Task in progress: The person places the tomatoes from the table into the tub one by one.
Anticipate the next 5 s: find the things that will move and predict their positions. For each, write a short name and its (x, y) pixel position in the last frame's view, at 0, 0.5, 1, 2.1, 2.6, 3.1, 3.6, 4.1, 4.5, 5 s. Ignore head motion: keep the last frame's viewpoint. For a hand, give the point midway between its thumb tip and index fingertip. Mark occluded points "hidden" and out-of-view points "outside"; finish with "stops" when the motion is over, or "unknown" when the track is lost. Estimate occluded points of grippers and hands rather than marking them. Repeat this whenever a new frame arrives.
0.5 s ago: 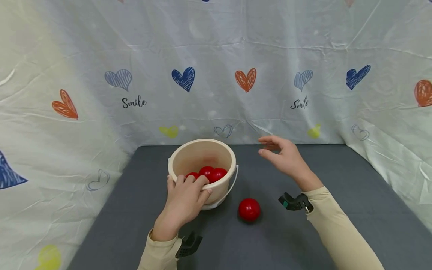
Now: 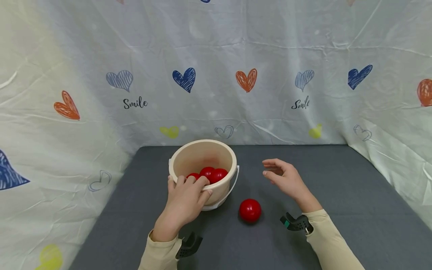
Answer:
red tomato: (250, 211) (250, 211) (250, 211) (249, 210) (250, 210) (261, 192) (259, 160) (227, 154) (213, 174) (213, 174)
right hand: (249, 166) (247, 178) (242, 187) (232, 199) (232, 200) (245, 182) (244, 151) (212, 147) (196, 157) (195, 159)

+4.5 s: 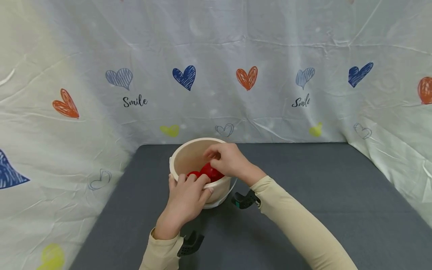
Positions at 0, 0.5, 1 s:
right hand: (196, 156) (196, 157) (237, 156)

